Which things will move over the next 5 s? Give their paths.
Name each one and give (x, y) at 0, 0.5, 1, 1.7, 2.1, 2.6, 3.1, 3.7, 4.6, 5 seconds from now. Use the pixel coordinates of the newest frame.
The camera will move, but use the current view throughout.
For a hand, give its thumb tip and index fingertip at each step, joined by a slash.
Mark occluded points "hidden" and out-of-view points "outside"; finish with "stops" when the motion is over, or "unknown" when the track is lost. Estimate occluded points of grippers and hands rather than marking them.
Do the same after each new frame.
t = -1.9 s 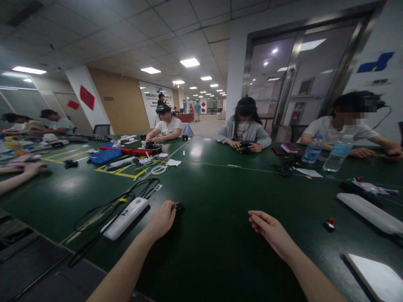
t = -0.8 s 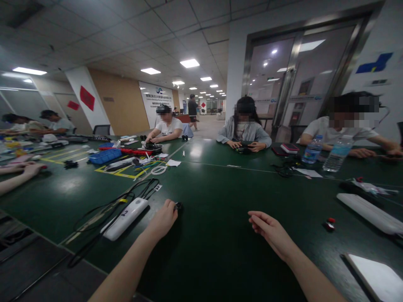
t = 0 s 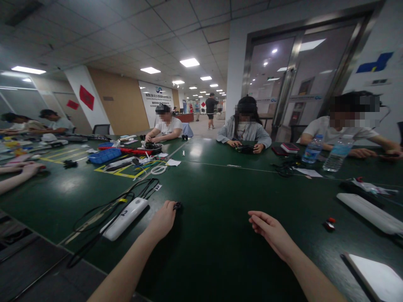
small black plastic component: (178, 206) (176, 206) (177, 207) (178, 209) (178, 208) (178, 207) (176, 208) (174, 208) (237, 223) (237, 225)
left hand: (175, 210)/(178, 206) (176, 209)/(177, 205) (177, 210)/(178, 206) (178, 214)/(180, 208) (171, 209)/(176, 206) (175, 209)/(179, 207) (175, 210)/(177, 206) (176, 213)/(174, 201) (236, 230)/(238, 217) (236, 231)/(238, 215)

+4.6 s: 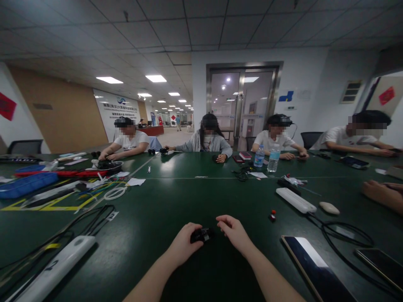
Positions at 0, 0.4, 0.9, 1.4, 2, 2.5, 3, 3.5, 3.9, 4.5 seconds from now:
small black plastic component: (201, 235) (202, 237) (204, 237) (203, 235) (201, 235) (199, 233) (200, 236) (201, 233) (205, 233) (161, 234)
small metal ring: hidden hidden hidden (212, 224) (224, 214) (222, 214) (209, 228) (204, 229) (206, 229) hidden
left hand: (201, 243)/(203, 229) (200, 244)/(202, 226) (200, 241)/(203, 228) (200, 242)/(203, 228) (200, 242)/(202, 228) (199, 241)/(201, 226) (199, 244)/(205, 228) (205, 234)/(207, 234) (205, 232)/(208, 232) (158, 227)/(159, 229)
right hand: (220, 222)/(216, 220) (218, 226)/(214, 221) (209, 245)/(204, 235) (213, 229)/(212, 223) (227, 215)/(226, 211) (223, 217)/(221, 213) (210, 232)/(209, 226) (208, 237)/(204, 230) (209, 239)/(206, 230) (214, 231)/(212, 223)

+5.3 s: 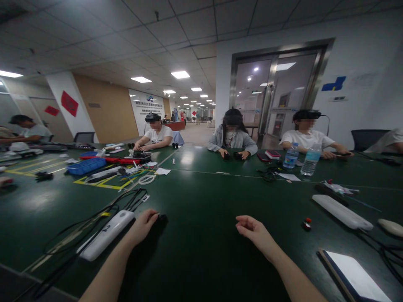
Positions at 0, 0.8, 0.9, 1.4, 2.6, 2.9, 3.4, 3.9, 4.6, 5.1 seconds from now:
small black plastic component: (161, 219) (162, 219) (162, 219) (162, 218) (160, 217) (160, 217) (159, 218) (159, 217) (225, 226) (232, 232)
left hand: (158, 215)/(158, 216) (160, 219)/(159, 221) (160, 219)/(159, 220) (161, 219)/(160, 219) (159, 222)/(162, 213) (159, 222)/(162, 217) (157, 221)/(159, 216) (159, 218)/(158, 215) (226, 234)/(224, 218) (227, 240)/(230, 223)
right hand: (240, 226)/(237, 220) (240, 226)/(237, 219) (241, 226)/(238, 219) (240, 226)/(237, 219) (240, 226)/(237, 219) (240, 226)/(237, 219) (240, 226)/(237, 220) (240, 227)/(237, 220) (241, 226)/(238, 218) (238, 238)/(231, 228)

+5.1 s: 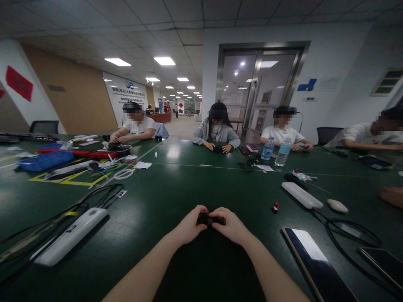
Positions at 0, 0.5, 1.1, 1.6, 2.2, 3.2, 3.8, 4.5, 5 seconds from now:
small black plastic component: (210, 220) (208, 220) (206, 218) (206, 218) (207, 220) (210, 216) (192, 220) (139, 210) (141, 209)
small metal ring: hidden hidden (230, 199) (233, 198) (232, 197) (211, 212) hidden hidden hidden
left hand: (205, 227)/(209, 212) (206, 226)/(209, 212) (205, 226)/(208, 212) (206, 226)/(209, 214) (206, 226)/(210, 216) (210, 215)/(212, 213) (189, 220)/(192, 219) (133, 207)/(135, 204) (139, 212)/(141, 208)
right hand: (215, 225)/(209, 217) (212, 227)/(208, 221) (231, 201)/(232, 197) (234, 199)/(234, 196) (233, 198)/(231, 196) (213, 214)/(211, 212) (222, 207)/(217, 206) stops

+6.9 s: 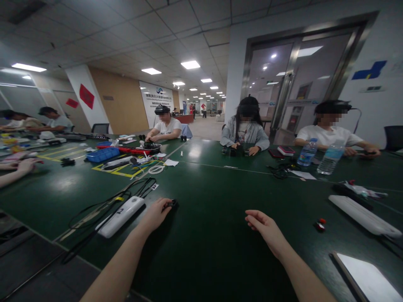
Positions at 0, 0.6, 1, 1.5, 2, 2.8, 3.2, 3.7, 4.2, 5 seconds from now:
small black plastic component: (173, 204) (174, 203) (173, 202) (173, 203) (173, 203) (173, 202) (172, 205) (173, 202) (171, 204) (246, 222)
left hand: (171, 207)/(173, 203) (171, 207)/(172, 204) (171, 206)/(172, 202) (172, 207)/(172, 204) (172, 207)/(172, 204) (174, 207)/(173, 204) (172, 209)/(174, 202) (172, 206)/(174, 204) (167, 207)/(171, 201) (235, 228)/(241, 223)

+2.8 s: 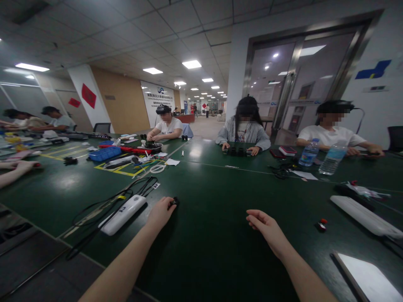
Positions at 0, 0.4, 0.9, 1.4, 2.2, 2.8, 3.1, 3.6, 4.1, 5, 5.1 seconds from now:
small black plastic component: (175, 201) (174, 204) (175, 201) (172, 203) (247, 222) (241, 224) (241, 224) (239, 224) (239, 226) (235, 223) (235, 224)
left hand: (175, 206)/(174, 203) (174, 208)/(175, 201) (173, 205)/(175, 203) (169, 206)/(172, 200) (236, 228)/(242, 223) (234, 231)/(236, 212) (235, 228)/(232, 210) (234, 226)/(234, 220) (232, 231)/(233, 217) stops
right hand: (251, 216)/(247, 213) (251, 216)/(247, 213) (251, 217)/(248, 213) (252, 216)/(247, 213) (254, 215)/(250, 210) (243, 231)/(238, 221) (243, 230)/(239, 222) (242, 231)/(238, 223) (242, 233)/(238, 223) (243, 230)/(236, 223) (243, 229)/(237, 223)

